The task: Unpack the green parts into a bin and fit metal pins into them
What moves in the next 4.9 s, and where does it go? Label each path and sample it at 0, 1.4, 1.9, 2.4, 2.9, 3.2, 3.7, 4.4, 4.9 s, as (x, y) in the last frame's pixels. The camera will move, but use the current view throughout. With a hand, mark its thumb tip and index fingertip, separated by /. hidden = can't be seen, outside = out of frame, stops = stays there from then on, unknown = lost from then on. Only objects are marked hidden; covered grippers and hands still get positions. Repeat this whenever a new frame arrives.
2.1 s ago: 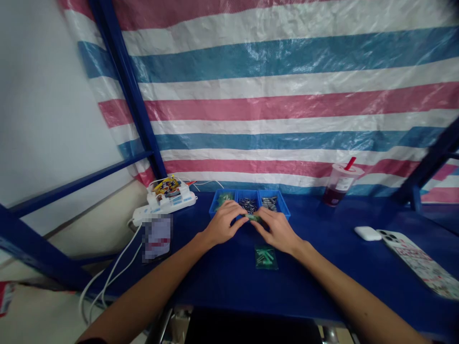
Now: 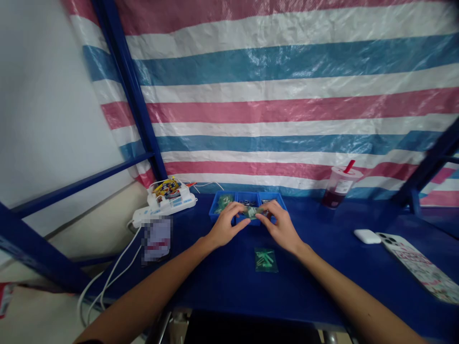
small clear bag of green parts: (251, 213) (250, 211) (225, 203) stops
small clear bag of green parts: (266, 260) (266, 260) (266, 260) (264, 260) (260, 252) (256, 248) (255, 254) (251, 216) (252, 220)
left hand: (249, 220)/(249, 214) (244, 211)/(244, 210) (220, 197)/(223, 194) (230, 204)/(228, 209) (233, 204)/(233, 211) (234, 205)/(237, 209) (251, 229)/(255, 232) (249, 222)/(251, 214) (248, 223)/(249, 224)
right hand: (258, 214)/(257, 214) (258, 216)/(254, 204) (254, 272)/(252, 249) (268, 278)/(255, 251) (259, 270)/(253, 247) (252, 262)/(248, 243) (258, 257)/(251, 249) (255, 219)/(260, 220) (253, 226)/(260, 231)

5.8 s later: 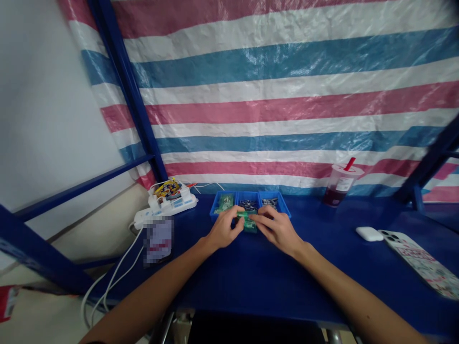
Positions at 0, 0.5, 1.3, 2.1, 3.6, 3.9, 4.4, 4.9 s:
small clear bag of green parts: (248, 221) (249, 216) (246, 214) (247, 216) (248, 213) (222, 192) (225, 204) (229, 205)
left hand: (244, 219)/(245, 216) (248, 222)/(248, 214) (242, 212)/(236, 220) (244, 218)/(248, 211) (242, 213)/(242, 214) (217, 191)/(217, 194) (220, 196)/(219, 198) (229, 203)/(231, 203)
right hand: (258, 224)/(248, 218) (260, 218)/(259, 222) (261, 220)/(248, 211) (260, 219)/(253, 217) (258, 218)/(263, 226) (254, 222)/(260, 230) (255, 221)/(262, 229) (257, 225)/(251, 214)

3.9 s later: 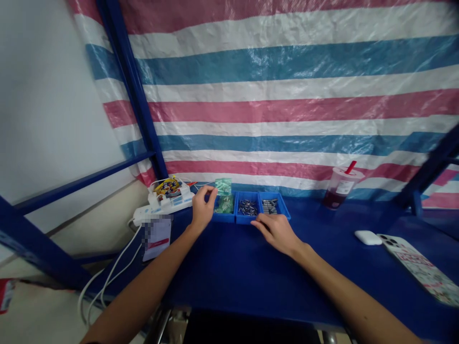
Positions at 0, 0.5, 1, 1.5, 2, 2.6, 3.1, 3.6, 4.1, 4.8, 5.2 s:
small clear bag of green parts: (223, 190) (226, 202) (230, 201) stops
blue plastic bin: (247, 207) (247, 207) (247, 207) (247, 207) (247, 205) (249, 210) (252, 225) (252, 228) (252, 232) (251, 223) (251, 220)
bunch of metal pins: (247, 207) (247, 207) (247, 207) (247, 207) (247, 206) (248, 212) (249, 227) (248, 227) (251, 240) (249, 234) (249, 231)
left hand: (217, 190)/(217, 193) (220, 195)/(219, 197) (229, 202)/(231, 202) (229, 204)/(231, 201) (229, 204)/(231, 201) (228, 203)/(231, 198) (236, 206)/(240, 202) (240, 212)/(241, 207) (239, 209)/(238, 211) (240, 206)/(239, 204) (243, 212)/(242, 209)
right hand: (254, 222)/(260, 230) (255, 220)/(261, 229) (257, 225)/(251, 214) (258, 224)/(253, 216) (258, 224)/(253, 217) (256, 225)/(256, 222) (252, 225)/(254, 229) (249, 237)/(257, 243) (244, 262)/(235, 227) (234, 263)/(229, 259) (234, 265)/(229, 261)

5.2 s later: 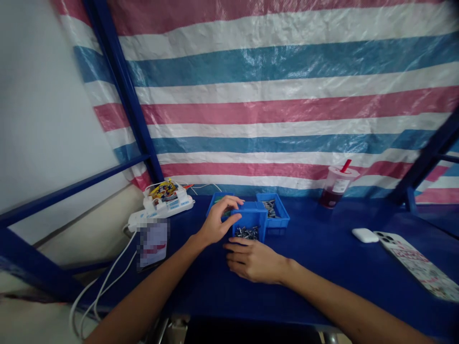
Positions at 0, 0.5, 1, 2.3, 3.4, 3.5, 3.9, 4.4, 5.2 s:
blue plastic bin: (248, 223) (252, 215) (252, 211) (246, 210) stops
bunch of metal pins: (247, 233) (251, 250) stops
left hand: (240, 214)/(239, 212) (244, 225)/(238, 225) (244, 222)/(236, 223) (242, 193)/(238, 193) (238, 219)/(240, 219) (238, 219)/(241, 220) (241, 221)/(243, 219) (246, 217)/(249, 218) (242, 215)/(246, 215)
right hand: (232, 269)/(228, 265) (233, 270)/(225, 266) (233, 269)/(225, 266) (257, 224)/(253, 226) (260, 222)/(254, 214) (260, 222)/(255, 215) (260, 223)/(254, 213) (235, 270)/(237, 263) (246, 239)/(243, 245)

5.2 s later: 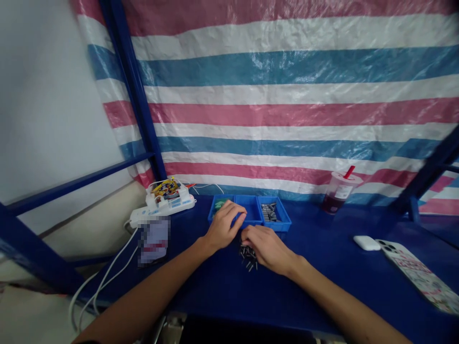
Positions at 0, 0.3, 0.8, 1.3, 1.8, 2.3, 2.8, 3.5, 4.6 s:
left hand: (244, 215)/(247, 216) (249, 222)/(255, 220) (251, 226)/(253, 227) (252, 225)/(251, 228) (249, 222)/(249, 224) (250, 226)/(252, 228) (249, 224)/(250, 228) (247, 221)/(249, 223) (247, 219)/(248, 222)
right hand: (246, 240)/(243, 246) (259, 228)/(248, 227) (257, 228)/(247, 225) (258, 224)/(249, 224) (260, 220)/(254, 221) (261, 223)/(255, 227) (256, 224)/(253, 226) (262, 219)/(257, 220) (248, 236)/(250, 239)

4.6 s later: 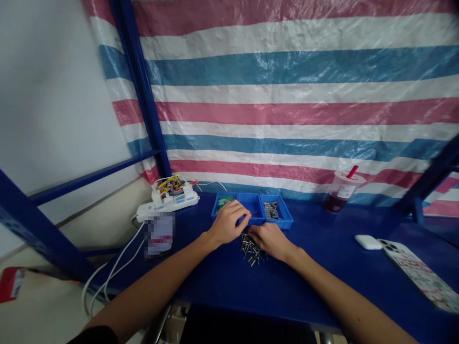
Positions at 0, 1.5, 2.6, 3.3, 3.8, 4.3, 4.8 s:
right hand: (251, 234)/(252, 237) (251, 234)/(251, 235) (257, 220)/(256, 222) (258, 219)/(255, 222) (258, 221)/(253, 220) (261, 218)/(257, 220) (265, 216)/(261, 219)

